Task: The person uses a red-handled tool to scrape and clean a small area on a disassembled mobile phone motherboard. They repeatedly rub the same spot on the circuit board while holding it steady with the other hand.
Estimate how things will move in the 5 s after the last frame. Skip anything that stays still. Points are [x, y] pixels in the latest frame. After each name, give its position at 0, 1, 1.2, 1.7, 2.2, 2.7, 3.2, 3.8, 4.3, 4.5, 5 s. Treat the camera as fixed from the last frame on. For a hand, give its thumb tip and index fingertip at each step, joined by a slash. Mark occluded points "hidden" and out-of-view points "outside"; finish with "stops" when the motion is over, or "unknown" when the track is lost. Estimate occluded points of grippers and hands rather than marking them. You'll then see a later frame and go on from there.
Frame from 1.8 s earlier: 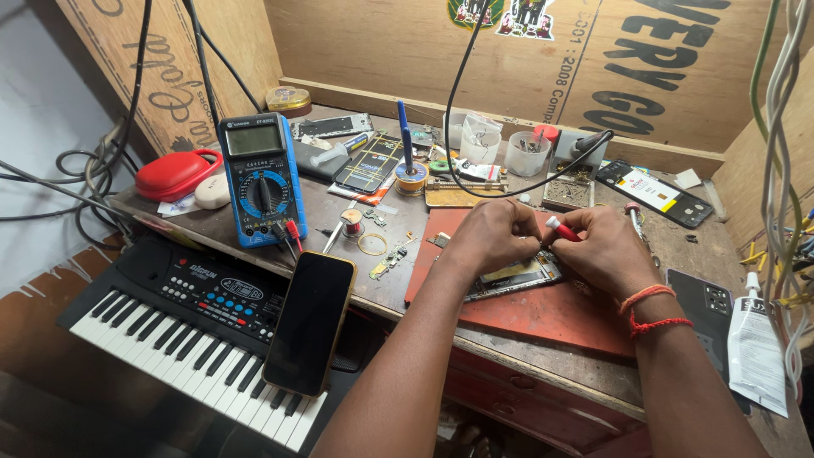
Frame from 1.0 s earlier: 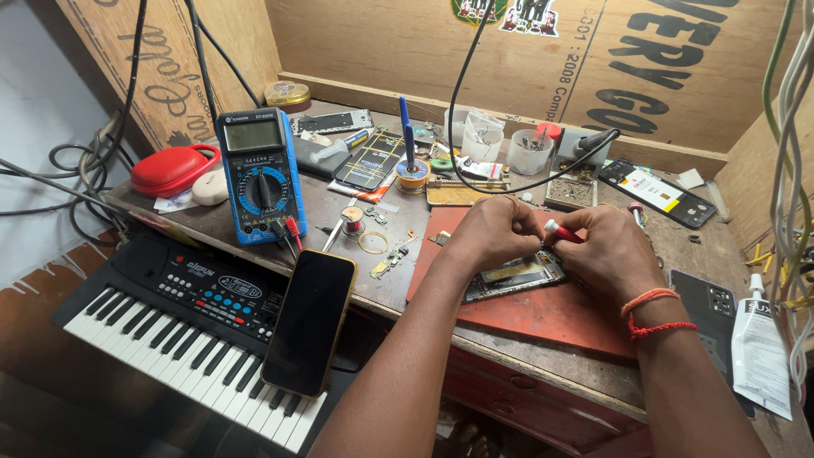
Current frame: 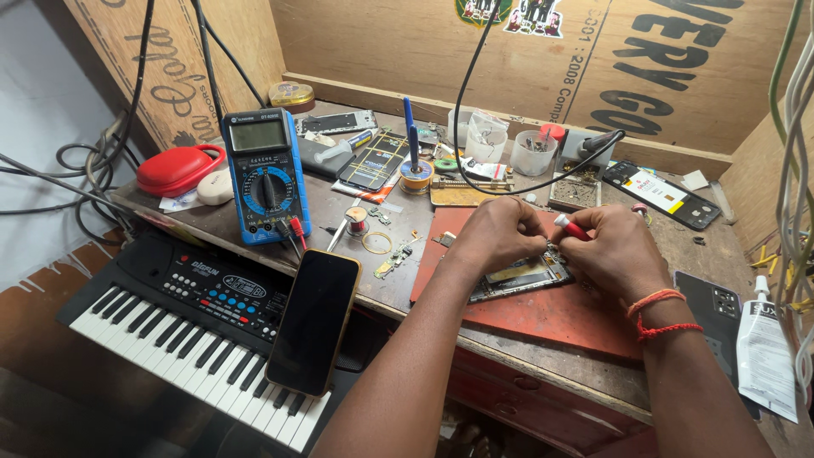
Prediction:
red-handled precision screwdriver: [574, 229] [568, 234] [576, 227] [576, 227] [576, 224] [578, 225] [580, 222] [574, 218] [563, 211] [573, 212] [574, 210]
left hand: [540, 243]/[538, 240] [542, 243]/[539, 238] [539, 243]/[540, 238] [538, 243]/[537, 240] [532, 223]/[537, 214] stops
right hand: [560, 240]/[560, 241] [553, 240]/[555, 230] [561, 234]/[567, 233] [553, 242]/[567, 217] [554, 245]/[569, 220] [552, 244]/[574, 216] [554, 245]/[573, 222] [551, 242]/[562, 220] [554, 243]/[568, 234] [553, 244]/[570, 232] [551, 241]/[561, 229]

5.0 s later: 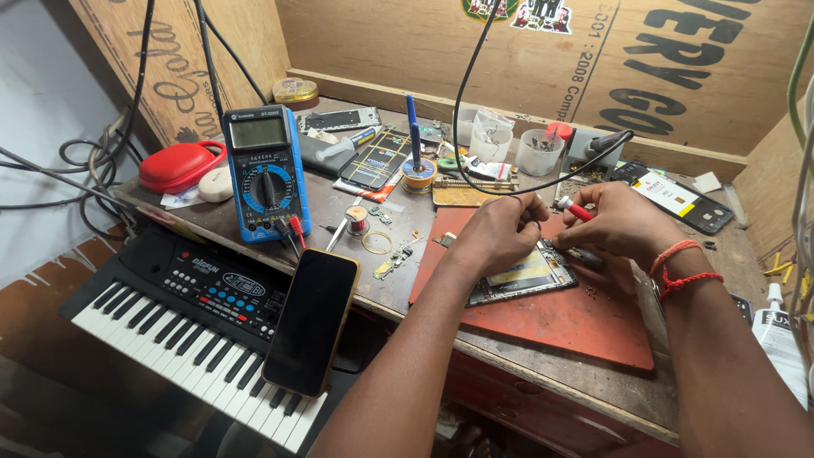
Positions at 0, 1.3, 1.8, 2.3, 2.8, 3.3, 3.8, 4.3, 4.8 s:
red-handled precision screwdriver: [580, 211] [581, 187] [608, 197] [602, 199] [588, 200] [583, 199] [580, 204] [551, 219] [473, 234]
left hand: [534, 224]/[539, 215] [485, 298]/[448, 240] [486, 303]/[452, 248] [487, 310]/[459, 250] [471, 307]/[446, 235] [468, 303]/[446, 240] [400, 270]/[394, 259] [463, 263]/[436, 226] [470, 273]/[418, 201]
right hand: [556, 242]/[566, 230] [568, 190]/[566, 206] [590, 179]/[587, 191] [597, 173]/[591, 183] [600, 171]/[600, 165] [581, 199]/[568, 190] [564, 211]/[566, 203] [524, 227]/[526, 220] [479, 250]/[458, 220]

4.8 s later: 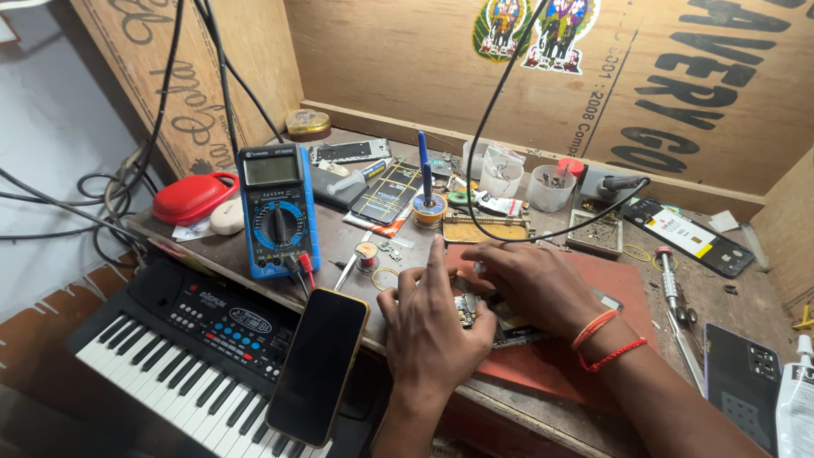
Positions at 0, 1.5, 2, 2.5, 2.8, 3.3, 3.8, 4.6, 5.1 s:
left hand: [480, 311]/[428, 236] [468, 304]/[455, 268] [474, 298]/[470, 289] [476, 294]/[457, 284] [475, 290]/[458, 278] [464, 290]/[450, 258] [466, 285]/[453, 278] stops
right hand: [489, 285]/[468, 254] [472, 282]/[484, 263] [480, 277]/[478, 261] [480, 279]/[475, 264] [481, 274]/[478, 265] [485, 275]/[478, 264] [485, 280]/[472, 269] [495, 279]/[475, 268] [492, 279]/[474, 269]

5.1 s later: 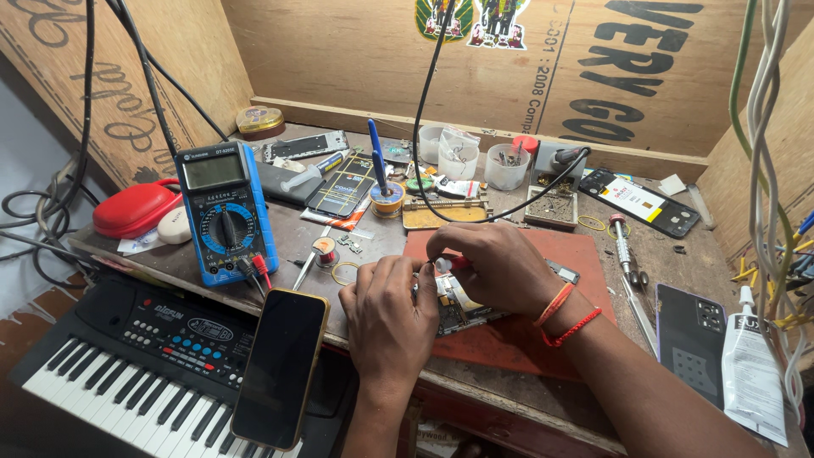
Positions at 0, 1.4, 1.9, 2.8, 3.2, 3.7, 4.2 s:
red-handled precision screwdriver: [455, 265] [456, 266] [459, 266] [458, 270] [466, 262] [475, 256] [484, 253]
small black phone camera module: hidden hidden hidden hidden [431, 261] [442, 263] [449, 265]
left hand: [434, 266]/[419, 270] [438, 266]/[418, 274] [436, 271]/[416, 268] [436, 273]/[417, 271] [438, 272]/[419, 259] [445, 280]/[426, 267] [447, 281]/[434, 266]
right hand: [456, 262]/[437, 254] [460, 266]/[439, 256] [464, 268]/[440, 257] [456, 273]/[438, 260] [454, 267]/[443, 254] [453, 268]/[443, 255] [460, 275]/[454, 259]

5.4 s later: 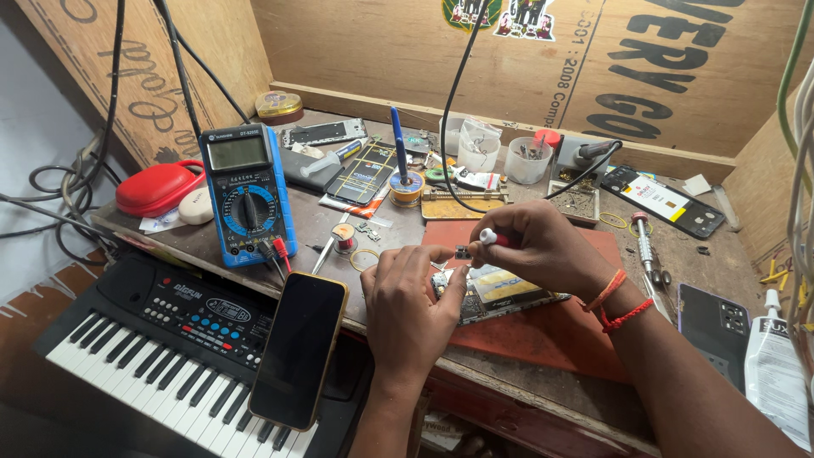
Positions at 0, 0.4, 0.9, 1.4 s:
small black phone camera module: [463, 252] [461, 258] [442, 301] [443, 304]
left hand: [463, 271]/[447, 258] [462, 273]/[449, 260] [448, 312]/[444, 294] [445, 313]/[445, 290]

